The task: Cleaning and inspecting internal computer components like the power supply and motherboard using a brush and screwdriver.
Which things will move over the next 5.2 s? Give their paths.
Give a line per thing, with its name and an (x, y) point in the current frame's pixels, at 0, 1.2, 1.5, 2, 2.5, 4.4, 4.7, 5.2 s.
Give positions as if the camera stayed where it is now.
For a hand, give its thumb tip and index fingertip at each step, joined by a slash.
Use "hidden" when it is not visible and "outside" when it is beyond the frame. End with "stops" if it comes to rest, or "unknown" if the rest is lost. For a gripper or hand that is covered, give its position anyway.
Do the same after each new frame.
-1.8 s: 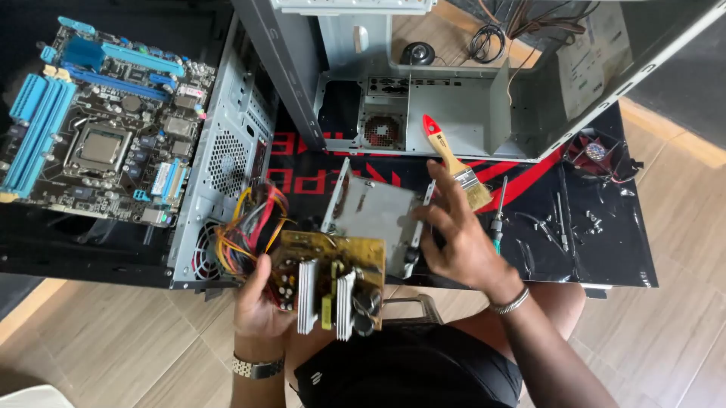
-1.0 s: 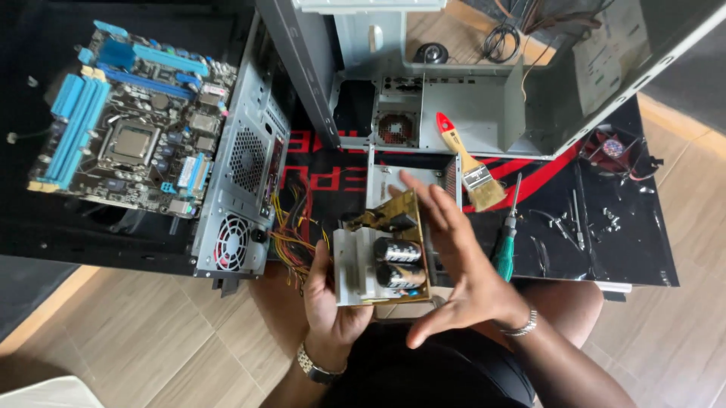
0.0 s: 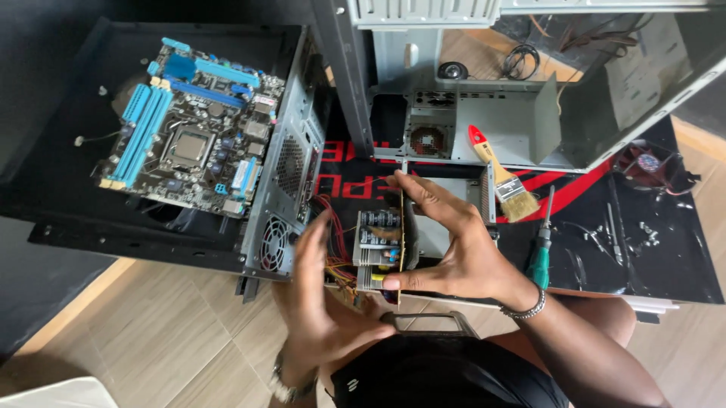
power supply circuit board with wires: (386, 244) (371, 251) (366, 253) (371, 254) (372, 255) (374, 250) (369, 251) (371, 263)
wooden paintbrush with red tip: (503, 176) (503, 176) (503, 176) (503, 176) (503, 176) (459, 331) (467, 305) (477, 295)
left hand: (394, 327)/(320, 221) (368, 307)/(348, 208) (367, 303)/(365, 237) (363, 302)/(365, 218) (358, 302)/(355, 205) (363, 291)/(359, 235) (360, 296)/(349, 219) (361, 301)/(349, 223)
right hand: (388, 286)/(399, 172) (418, 258)/(410, 252) (413, 275)/(407, 276) (416, 232)/(410, 228) (510, 180)/(515, 178) (429, 339)/(418, 314) (445, 312)/(432, 292) (475, 292)/(452, 279)

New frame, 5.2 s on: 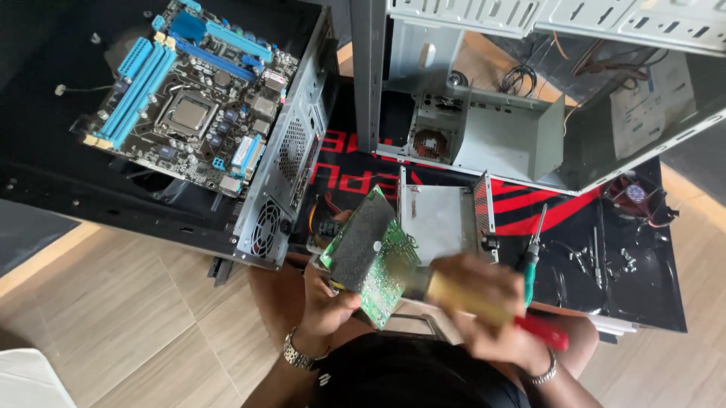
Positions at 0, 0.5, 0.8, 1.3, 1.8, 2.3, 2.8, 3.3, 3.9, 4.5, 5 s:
power supply circuit board with wires: (370, 256) (390, 255) (430, 261) (459, 247) (460, 225) (456, 220) (458, 220) (451, 220) (440, 217) (434, 214) (439, 217)
wooden paintbrush with red tip: (467, 299) (580, 195) (514, 181) (507, 182) stops
left hand: (358, 295)/(350, 213) (388, 304)/(365, 217) (452, 310)/(420, 219) (487, 288)/(439, 210) (494, 257)/(441, 191) (478, 275)/(432, 188) (409, 260)/(389, 210) (401, 260)/(394, 224) (390, 252)/(391, 236) (394, 250)/(394, 232) (397, 256)/(397, 228)
right hand: (464, 296)/(444, 281) (551, 202)/(556, 189) (510, 190)/(522, 164) (494, 300)/(494, 257) (459, 291)/(470, 260) (482, 264)/(484, 236) (484, 260)/(481, 243) (478, 255)/(477, 237) (470, 248)/(476, 225) (451, 240)/(465, 216) (436, 247)/(467, 222)

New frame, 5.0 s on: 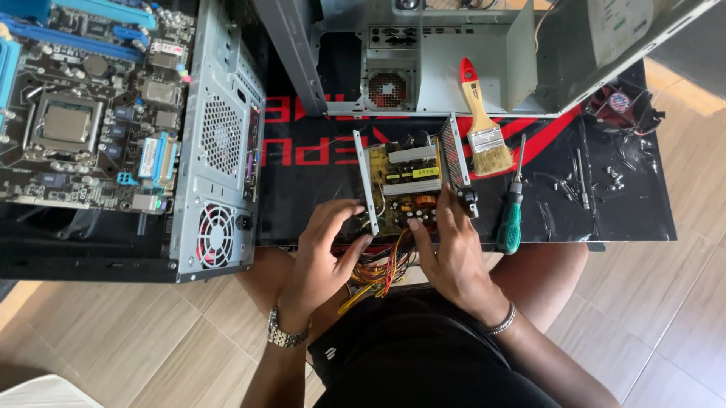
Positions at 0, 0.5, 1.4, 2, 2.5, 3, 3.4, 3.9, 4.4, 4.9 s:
power supply circuit board with wires: (408, 184) (411, 184) (419, 186) (401, 190) (395, 198) (396, 208) (402, 207) stops
metal power supply casing: (411, 179) (415, 179) (420, 180) (405, 180) (394, 190) (400, 203) (405, 202) stops
left hand: (371, 236)/(364, 206) (391, 234)/(367, 195) (424, 265)/(366, 214) (362, 249)/(354, 214) (328, 235)/(340, 218) (332, 234)/(338, 211) (359, 246)/(343, 200) (360, 253)/(345, 173) (361, 243)/(344, 158) (352, 241)/(344, 160)
right hand: (411, 218)/(441, 182) (416, 226)/(439, 195) (460, 236)/(474, 203) (446, 228)/(465, 189) (420, 240)/(426, 225) (460, 238)/(454, 227) (458, 235)/(456, 202) (456, 229)/(457, 194) (452, 226)/(447, 190) (450, 223)/(445, 189)

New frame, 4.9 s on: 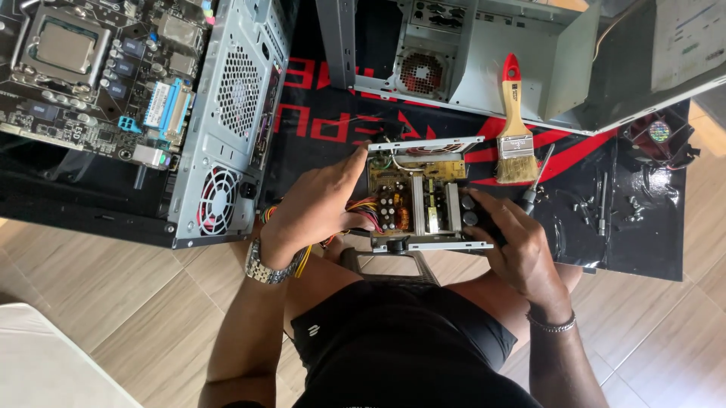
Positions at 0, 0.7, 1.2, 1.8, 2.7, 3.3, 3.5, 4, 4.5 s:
power supply circuit board with wires: (420, 201) (420, 199) (419, 199) (417, 199) (418, 191) (427, 193) (436, 205) stops
metal power supply casing: (425, 195) (426, 194) (425, 196) (425, 193) (427, 189) (430, 191) (437, 205) (433, 199) (433, 199)
left hand: (360, 228)/(367, 143) (363, 225)/(370, 140) (365, 220)/(373, 138) (365, 219)/(353, 215) (367, 211)/(362, 197) (411, 268)/(407, 235) (388, 241)/(393, 233) (378, 221)/(380, 200) (372, 175)/(376, 162)
right hand: (467, 229)/(470, 192) (468, 226)/(473, 193) (464, 224)/(469, 190) (471, 219)/(465, 204) (462, 220)/(460, 199) (473, 256)/(477, 243) (451, 275)/(454, 271) (460, 276)/(454, 270) (439, 281)/(454, 256)

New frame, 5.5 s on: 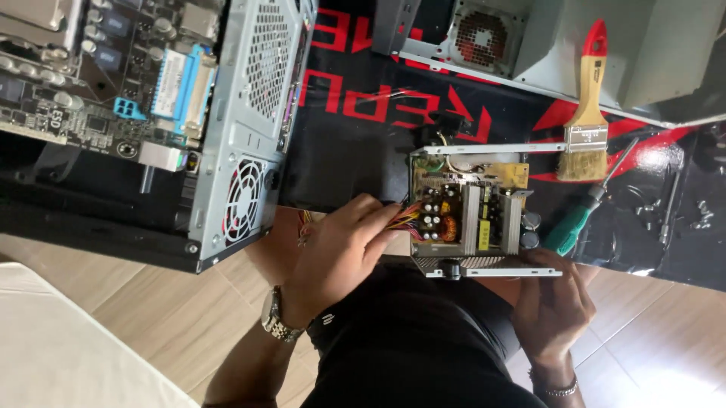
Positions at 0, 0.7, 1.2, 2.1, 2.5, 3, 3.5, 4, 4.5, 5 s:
power supply circuit board with wires: (471, 212) (468, 208) (471, 209) (465, 199) (464, 200) (458, 203) (463, 205) (472, 203) (453, 192) (460, 207)
metal power supply casing: (481, 212) (482, 208) (487, 208) (490, 203) (494, 205) (489, 205) (486, 206) (483, 204) (473, 189) (464, 201)
left hand: (396, 232)/(400, 204) (412, 228)/(407, 214) (409, 224)/(412, 215) (410, 207)/(400, 219) (403, 218)/(404, 216) (399, 215)/(393, 215) (405, 219)/(398, 213) (410, 215)/(414, 198) (414, 160)/(408, 147) (481, 293)/(405, 201)
right hand: (540, 269)/(532, 259) (537, 265)/(529, 256) (537, 264)/(531, 259) (528, 256)/(526, 253) (531, 257)/(530, 255) (529, 260)/(533, 255) (536, 264)/(530, 262) (522, 276)/(521, 269) (467, 274)/(470, 262) (437, 306)/(444, 279)

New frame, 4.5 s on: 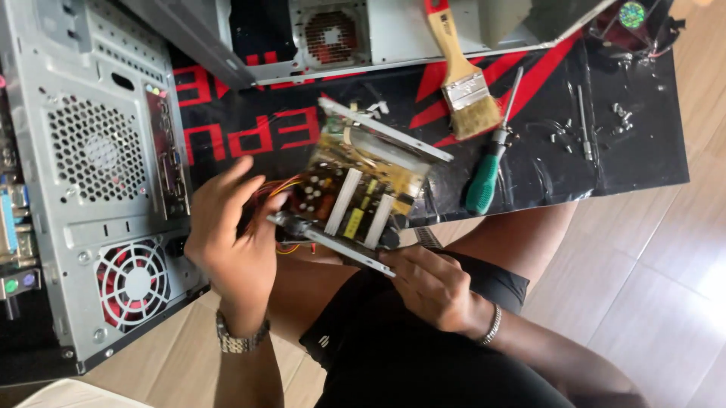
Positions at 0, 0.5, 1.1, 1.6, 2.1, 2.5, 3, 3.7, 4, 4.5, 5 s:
power supply circuit board with wires: (354, 195) (353, 211) (355, 194) (349, 190) (338, 193) (333, 209) (352, 191) (362, 188) stops
metal power supply casing: (361, 189) (351, 205) (369, 188) (365, 185) (362, 185) (359, 192) (376, 182) (377, 177) stops
left hand: (277, 189)/(263, 180) (396, 288)/(276, 233) (383, 246)/(328, 203) (370, 240)/(357, 227) (351, 236)/(350, 234) (382, 253)/(342, 227) (398, 237)/(361, 168) (388, 250)/(375, 191) (387, 253)/(373, 191) (391, 250)/(369, 191) (411, 250)/(373, 188)
right hand: (393, 269)/(387, 258) (379, 309)/(372, 282) (427, 264)/(431, 264) (441, 212)/(450, 203) (443, 212)/(449, 218) (441, 211)/(447, 227) (439, 212)/(446, 227) (438, 206)/(445, 215) stops

